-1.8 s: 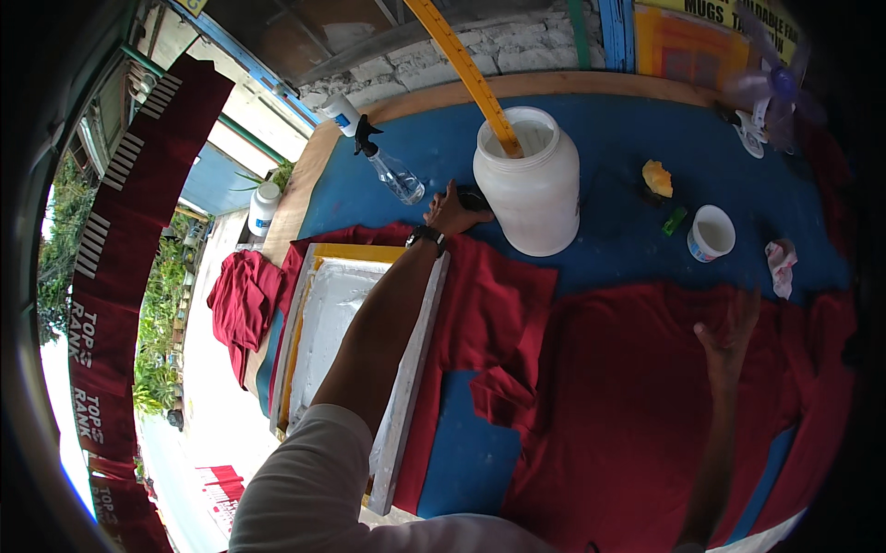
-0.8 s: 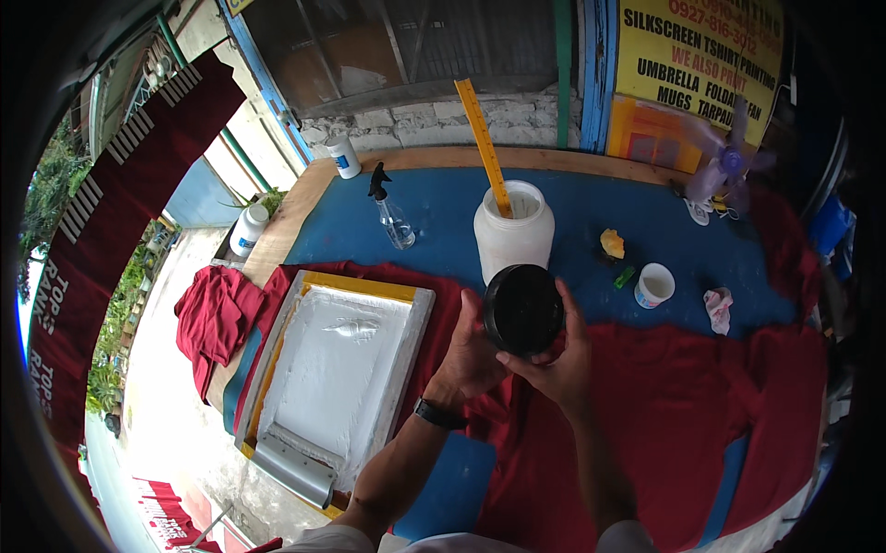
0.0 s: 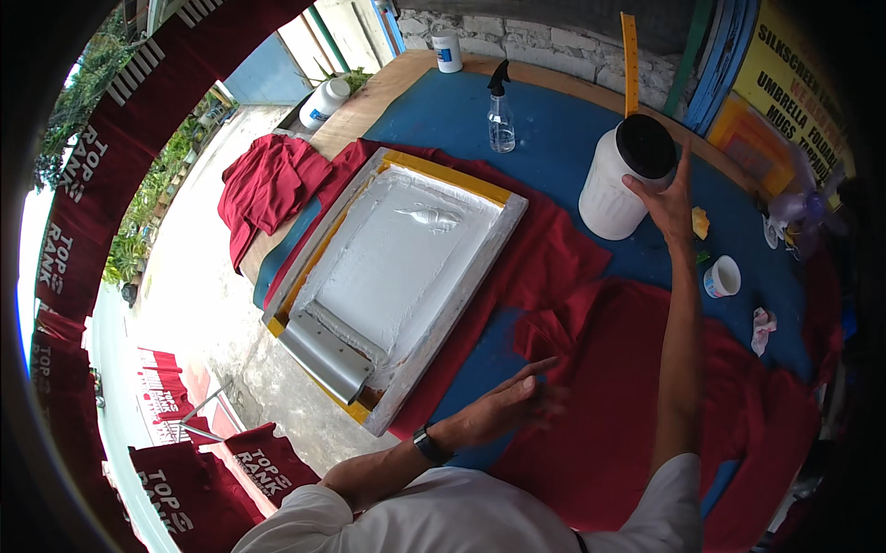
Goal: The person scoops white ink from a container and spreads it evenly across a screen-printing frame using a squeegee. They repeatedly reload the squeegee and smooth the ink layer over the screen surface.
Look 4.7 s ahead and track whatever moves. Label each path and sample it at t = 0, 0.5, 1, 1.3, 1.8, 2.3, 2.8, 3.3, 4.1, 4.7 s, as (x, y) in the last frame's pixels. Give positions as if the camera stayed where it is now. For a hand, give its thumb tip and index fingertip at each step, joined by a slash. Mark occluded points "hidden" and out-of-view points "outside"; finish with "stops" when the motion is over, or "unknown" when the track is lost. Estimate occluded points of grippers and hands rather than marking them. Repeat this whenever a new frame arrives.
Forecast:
metal squeegee: (327, 355) (327, 355) (327, 355) (327, 355) (327, 355) (338, 350) (341, 351) (344, 345) (339, 355) (329, 355)
left hand: (529, 375)/(554, 363) (442, 404)/(505, 416) (347, 446)/(407, 472) (310, 396)/(373, 426) (308, 360)/(317, 343) (315, 377)/(332, 351) (326, 364)/(347, 355) (335, 348)/(353, 340) (318, 375)/(342, 354) (321, 387)/(332, 344)
right hand: (625, 177)/(687, 140) (619, 376)/(668, 360) (514, 482)/(548, 488) (447, 454)/(475, 447) (379, 424)/(422, 397) (372, 422)/(430, 403) (381, 418)/(438, 404) (388, 421)/(446, 404) (475, 346)/(539, 332) (621, 143)/(684, 111)

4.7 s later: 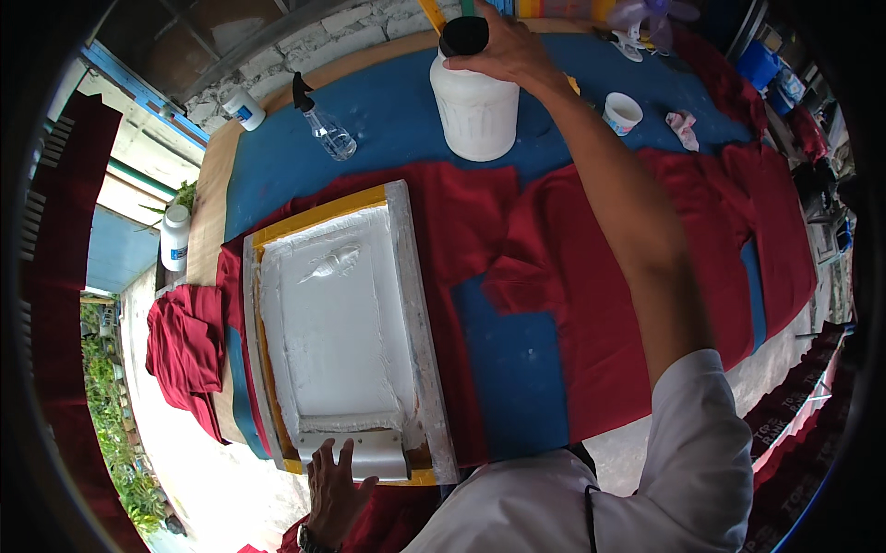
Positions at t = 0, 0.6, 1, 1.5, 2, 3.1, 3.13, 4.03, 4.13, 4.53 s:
large white ink jar: (476, 105) (476, 105) (476, 105) (477, 101) (514, 153) (481, 359) (489, 361) (467, 358) stops
yellow ruler stick: (433, 14) (433, 14) (433, 14) (433, 14) outside (357, 301) (281, 418) (269, 429) (267, 429) (263, 468)
black jar lid: (465, 36) (585, 143) stops
left hand: (374, 483)/(348, 443) (381, 475)/(352, 443) (392, 468)/(365, 438) (421, 477)/(386, 452) (406, 475)/(379, 448) (366, 475)/(379, 468) (368, 455)/(381, 440) (336, 444)/(331, 437) (332, 445)/(326, 437) (327, 468)/(315, 463)
right hand: (450, 65)/outside (566, 150)/(603, 131) (525, 144)/(576, 81) (462, 78)/(505, 20) (540, 119)/(588, 30) (454, 381)/(537, 299) (453, 382)/(535, 303) (431, 397)/(477, 335) (430, 398)/(474, 336) (429, 401)/(470, 339)

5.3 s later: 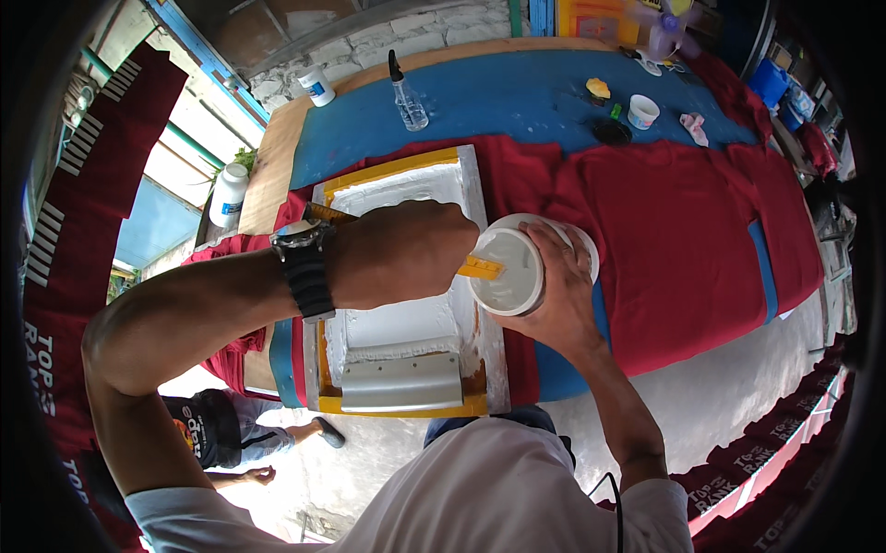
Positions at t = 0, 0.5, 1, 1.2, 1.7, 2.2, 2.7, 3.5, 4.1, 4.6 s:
large white ink jar: (523, 267) (523, 261) (519, 244) (521, 238) (537, 236) (542, 236) (542, 236) (543, 237) (511, 236) (507, 245)
yellow ruler stick: (415, 246) (447, 254) (402, 246) (396, 235) (318, 227) (339, 227) (328, 236) (316, 227) (304, 222) (365, 212)
left hand: (466, 260)/(442, 259) (457, 250)/(429, 270) (365, 240)/(343, 261) (329, 235)/(316, 253) (248, 251)/(252, 263) (306, 243)/(304, 244) (299, 252)/(297, 253) (285, 250)/(282, 251) (230, 245)/(228, 257) (408, 227)/(415, 216)
right hand: (492, 307)/(526, 229) (495, 299)/(533, 219) (496, 279)/(543, 199) (501, 267)/(556, 191) (519, 243)/(578, 172) (525, 244)/(585, 174) (526, 242)/(585, 173) (529, 244)/(586, 175) (494, 256)/(546, 182) (481, 269)/(522, 198)

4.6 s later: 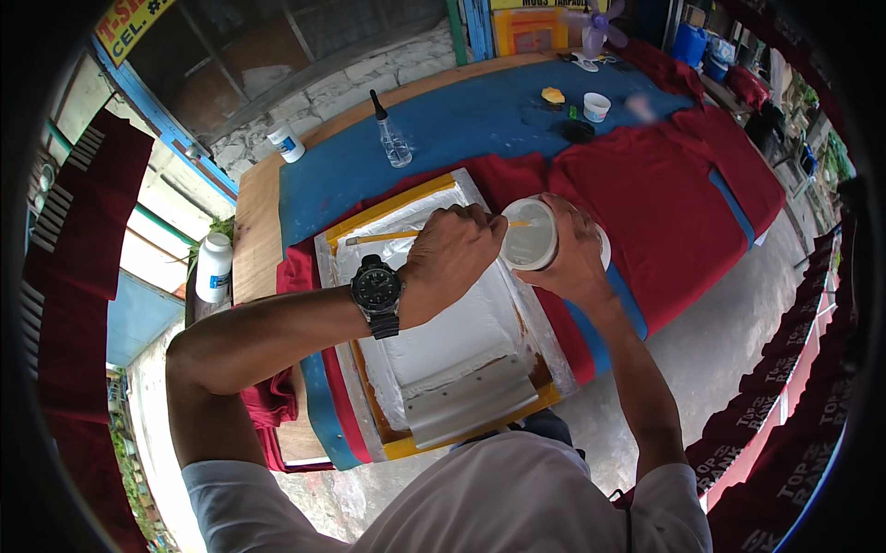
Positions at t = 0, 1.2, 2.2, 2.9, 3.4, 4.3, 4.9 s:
large white ink jar: (541, 239) (546, 243) (554, 227) stops
yellow ruler stick: (422, 232) (455, 256) (333, 275) (339, 288) (332, 294) (315, 298) (325, 289)
left hand: (461, 240)/(468, 228) (467, 249)/(452, 269) (280, 305)/(284, 320) (311, 314)/(309, 314) (304, 321)/(302, 321) (291, 323)/(289, 327) (279, 331)/(283, 352)
right hand: (520, 268)/(545, 196) (525, 277)/(547, 205) (539, 240)/(574, 168) (547, 235)/(575, 166) (549, 236)/(579, 167) (548, 236)/(576, 168) (542, 243)/(574, 172)

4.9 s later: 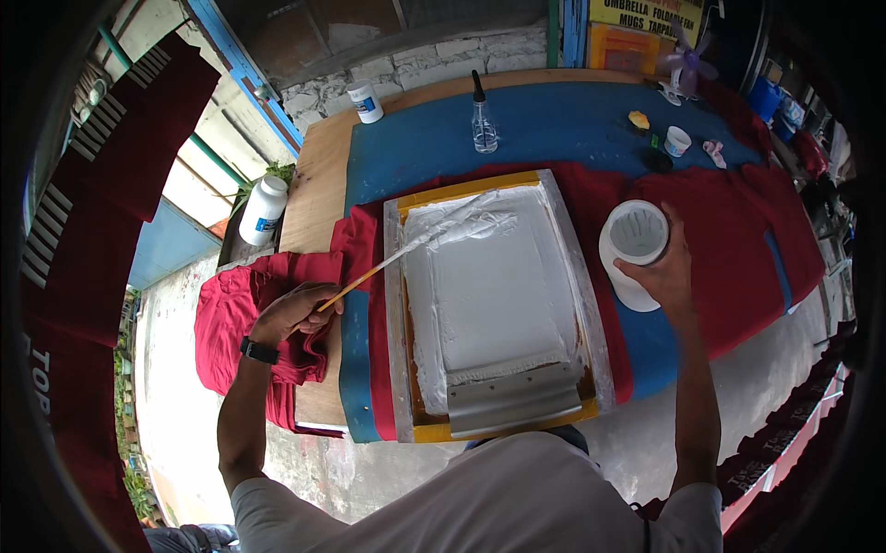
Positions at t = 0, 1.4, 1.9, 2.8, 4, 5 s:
yellow ruler stick: (396, 257) (567, 236) (556, 240) (489, 223) (440, 244) (411, 259)
left hand: (336, 290)/(336, 312) (591, 244)/(570, 240) (565, 234)/(540, 247) (423, 220)/(411, 242) (410, 260)/(407, 258) (354, 286)/(355, 306)
right hand: (620, 261)/(662, 202) (590, 286)/(630, 226) (592, 281)/(632, 220) (611, 261)/(658, 203) (622, 257)/(665, 201) (610, 265)/(652, 204)

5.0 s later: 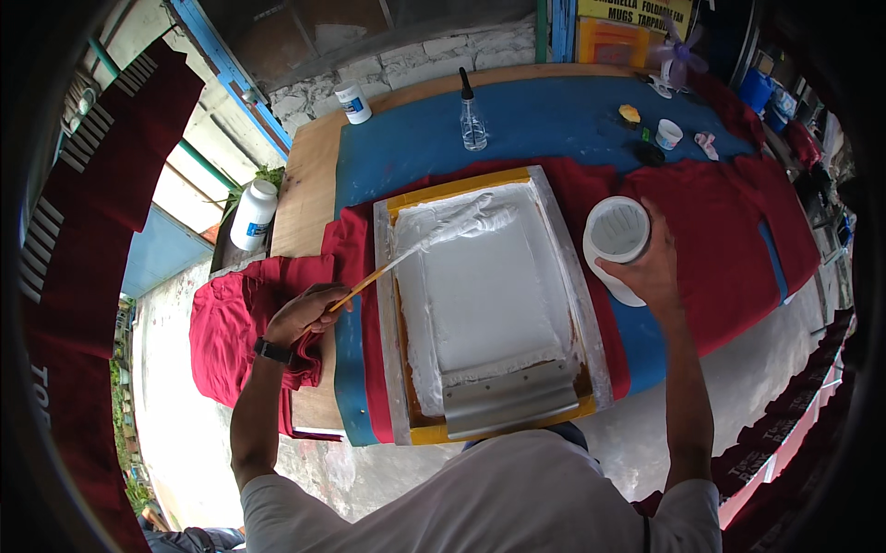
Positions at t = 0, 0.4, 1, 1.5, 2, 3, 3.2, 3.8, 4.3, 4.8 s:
yellow ruler stick: (401, 260) (446, 224) (518, 218) (543, 236) (546, 226) (388, 242) (381, 258) (397, 261) (403, 255) (383, 255)
left hand: (346, 289)/(347, 310) (355, 246)/(347, 253) (548, 236)/(559, 231) (569, 241)/(548, 241) (547, 219)/(518, 234) (337, 262)/(334, 271) (345, 279)/(342, 280) (372, 278)/(368, 279) (376, 273)/(373, 273) (352, 275)/(350, 279)
right hand: (604, 260)/(645, 199) (585, 266)/(623, 201) (579, 275)/(613, 214) (578, 279)/(615, 217) (586, 277)/(623, 213) (604, 259)/(646, 197) (605, 258)/(646, 197) stops

